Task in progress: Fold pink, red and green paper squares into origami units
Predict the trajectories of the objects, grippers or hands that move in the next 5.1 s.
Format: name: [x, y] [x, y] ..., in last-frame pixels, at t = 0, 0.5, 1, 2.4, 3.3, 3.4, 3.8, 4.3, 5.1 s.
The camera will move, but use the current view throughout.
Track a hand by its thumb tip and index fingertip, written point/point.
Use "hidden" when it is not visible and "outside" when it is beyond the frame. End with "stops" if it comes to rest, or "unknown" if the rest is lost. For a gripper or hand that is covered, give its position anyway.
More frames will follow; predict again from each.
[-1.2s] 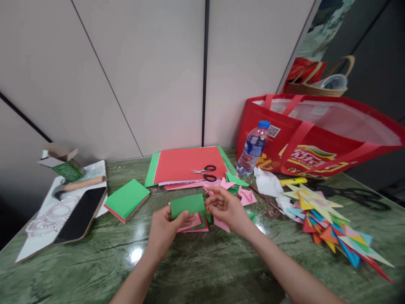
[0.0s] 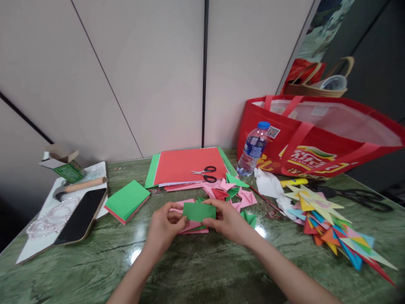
left hand: [189, 218]/[183, 211] [184, 206]/[186, 210] [193, 213]/[195, 214] [199, 221]/[201, 216] [197, 220]/[201, 210] [197, 220]/[202, 213] [197, 218]/[201, 214] [197, 217]/[200, 218] [198, 222]/[200, 223]

